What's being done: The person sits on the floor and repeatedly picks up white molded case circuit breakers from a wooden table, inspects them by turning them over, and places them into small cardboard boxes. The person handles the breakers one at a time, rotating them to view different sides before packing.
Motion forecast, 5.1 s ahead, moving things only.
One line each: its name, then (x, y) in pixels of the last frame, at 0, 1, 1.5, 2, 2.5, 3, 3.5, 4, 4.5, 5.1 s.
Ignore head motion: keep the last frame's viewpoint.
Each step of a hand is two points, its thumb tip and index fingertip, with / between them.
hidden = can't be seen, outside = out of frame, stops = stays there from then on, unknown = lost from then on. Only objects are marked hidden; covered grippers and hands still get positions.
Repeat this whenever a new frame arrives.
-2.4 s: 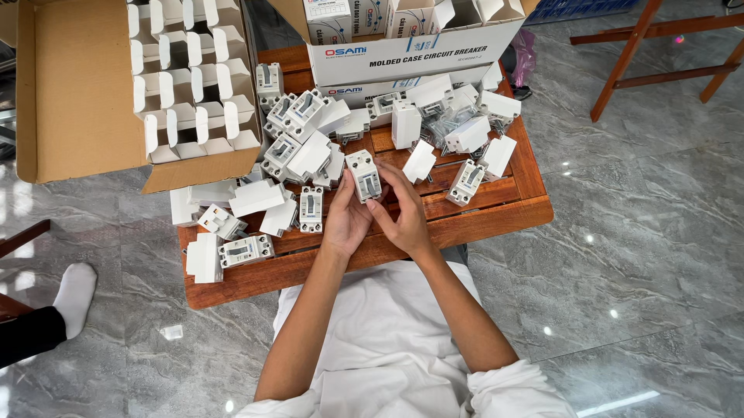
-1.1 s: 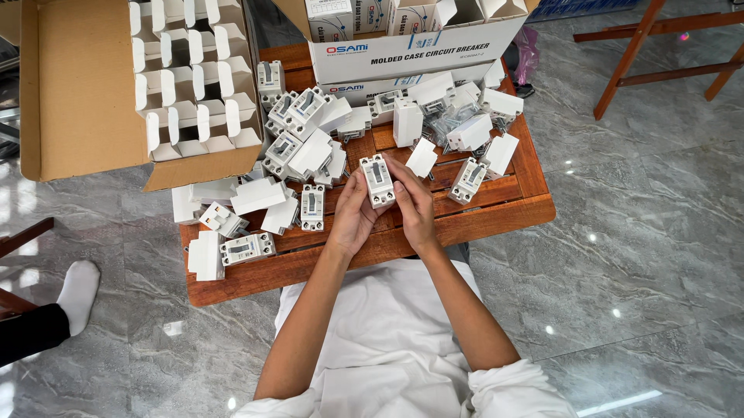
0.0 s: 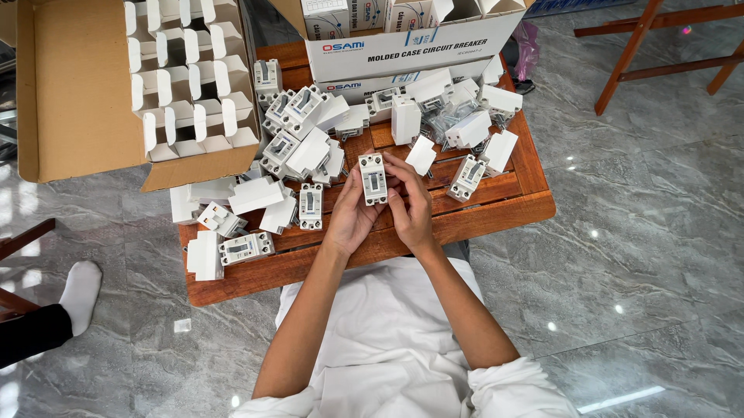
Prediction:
left hand: (355, 170)/(371, 153) (352, 170)/(367, 157) (351, 169)/(367, 160) (352, 172)/(368, 161) (345, 166)/(355, 149) (361, 178)/(360, 154) (357, 175)/(357, 154) (357, 174)/(357, 152) (357, 171)/(362, 153) (362, 175)/(356, 151)
right hand: (390, 185)/(383, 164) (363, 199)/(368, 173) (363, 199)/(370, 177) (365, 196)/(370, 191) (370, 187)/(380, 166) (389, 177)/(387, 160) (384, 179)/(384, 161) (387, 178)/(386, 156) (399, 178)/(400, 154) (390, 176)/(380, 155)

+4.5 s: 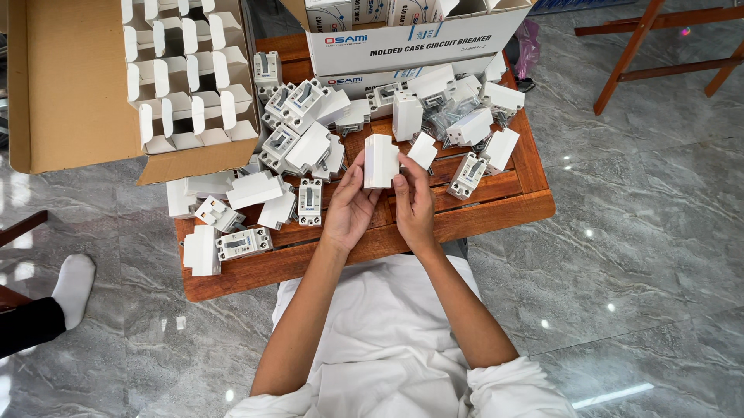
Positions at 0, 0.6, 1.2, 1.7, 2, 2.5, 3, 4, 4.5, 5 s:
left hand: (359, 168)/(365, 149) (365, 172)/(359, 147) (359, 170)/(362, 151) (354, 169)/(360, 155) (356, 169)/(363, 156) (359, 170)/(360, 156) (359, 167)/(367, 155) (354, 167)/(362, 150) (347, 164)/(364, 148) (371, 180)/(366, 151)
right hand: (403, 175)/(404, 151) (394, 173)/(384, 152) (398, 178)/(385, 155) (387, 182)/(382, 156) (390, 180)/(382, 155) (382, 184)/(382, 160) (381, 181)/(394, 150) (389, 182)/(386, 150) (397, 174)/(392, 152) (404, 171)/(396, 150)

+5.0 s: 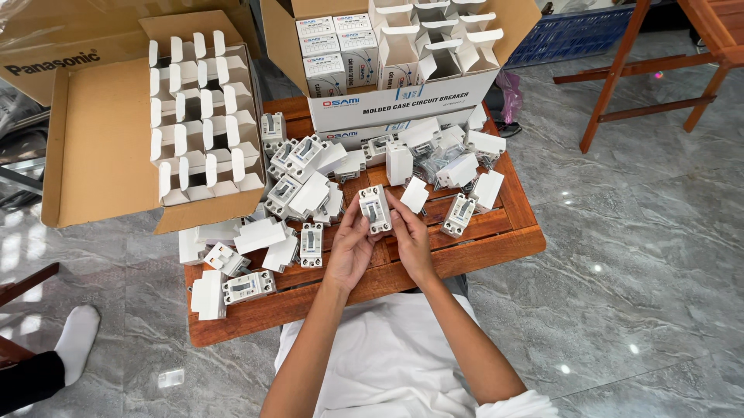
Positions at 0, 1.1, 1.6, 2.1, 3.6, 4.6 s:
left hand: (367, 219)/(361, 193) (358, 216)/(368, 203) (354, 213)/(370, 207) (356, 210)/(374, 199) (383, 229)/(362, 191) (368, 220)/(374, 179)
right hand: (397, 209)/(389, 191) (394, 217)/(381, 208) (390, 217)/(380, 211) (392, 215)/(384, 207) (387, 218)/(374, 197) (375, 220)/(388, 200)

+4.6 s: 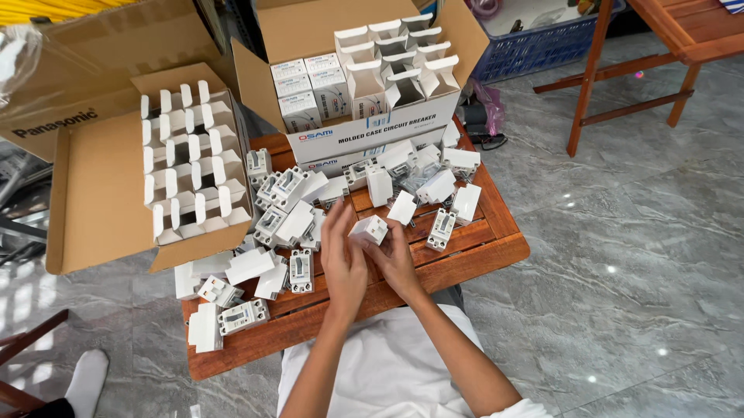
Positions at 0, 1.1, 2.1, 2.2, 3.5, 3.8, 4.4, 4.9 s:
white circuit breaker: (369, 231) (370, 228) (351, 234) (347, 236) (354, 259) stops
small white OSAMI box: (367, 91) (328, 209) (347, 250) (348, 250) (362, 258) stops
small clear bag of screws: hidden hidden hidden hidden (423, 164) (421, 167) (380, 216) hidden
left hand: (351, 241)/(351, 202) (319, 212)/(313, 200) (372, 269)/(333, 236) (371, 268)/(333, 236) (380, 273)/(324, 240) stops
right hand: (361, 241)/(373, 220) (367, 239)/(376, 220) (341, 249)/(357, 220) (337, 253)/(351, 231) (424, 171)/(434, 156) (428, 166)/(434, 163) (392, 214)/(377, 206) (375, 256)/(375, 260)

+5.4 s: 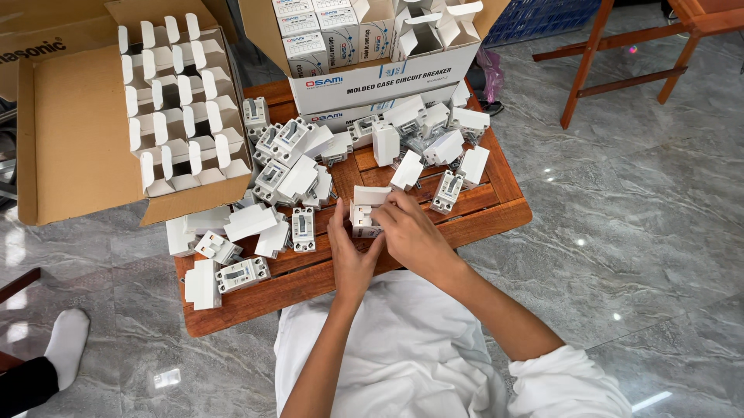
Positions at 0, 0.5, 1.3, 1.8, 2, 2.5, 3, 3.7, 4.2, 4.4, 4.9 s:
small white OSAMI box: (367, 215) (370, 211) (370, 216) (370, 213) (370, 213) (371, 212) (378, 71) (310, 57) (306, 71) stops
left hand: (383, 234)/(336, 200) (378, 227)/(363, 210) (374, 227)/(352, 204) (369, 227)/(365, 214) (370, 229)/(366, 217) (374, 227)/(371, 197) (341, 138)/(318, 92) (326, 135)/(305, 82) (316, 116)/(300, 72) (318, 111)/(302, 84) (348, 175)/(337, 150)
right hand: (389, 223)/(374, 217) (384, 230)/(382, 210) (379, 222)/(373, 213) (376, 224)/(372, 216) (376, 222)/(373, 216) (381, 223)/(381, 189) (379, 96)/(393, 51) (315, 70)/(313, 30) (315, 69)/(325, 39) (318, 72)/(327, 50) (390, 75)/(385, 56)

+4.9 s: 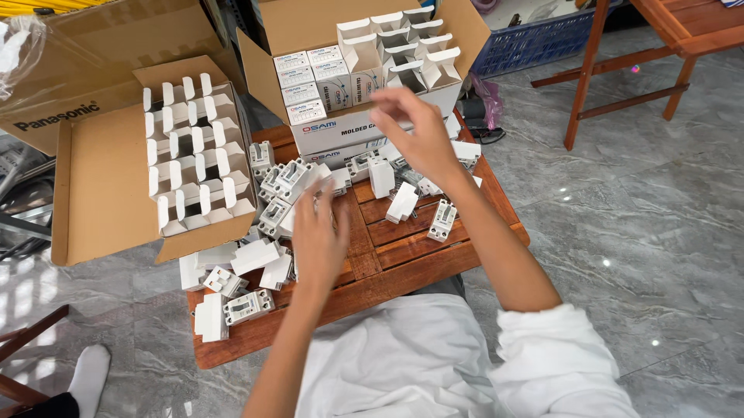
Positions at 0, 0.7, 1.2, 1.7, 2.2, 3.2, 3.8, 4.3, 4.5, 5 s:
white circuit breaker: (308, 261) (308, 261) (346, 259) (361, 218) (360, 221) (360, 221) (361, 225) (366, 226) (367, 228) (358, 223)
left hand: (343, 205)/(332, 182) (324, 279)/(292, 278) (338, 262)/(309, 241) (339, 198)/(363, 191) (339, 200)/(359, 189) (339, 203)/(359, 190) (341, 209)/(359, 194) (349, 210)/(364, 196) (350, 212)/(366, 198) (340, 209)/(357, 195)
right hand: (373, 115)/(369, 99) (323, 250)/(317, 245) (360, 235)/(343, 234) (372, 223)/(370, 205) (371, 227)/(372, 207) (370, 228)/(369, 205) (361, 235)/(367, 209) (369, 232)/(372, 221) (372, 229)/(374, 222) (371, 230)/(370, 208)

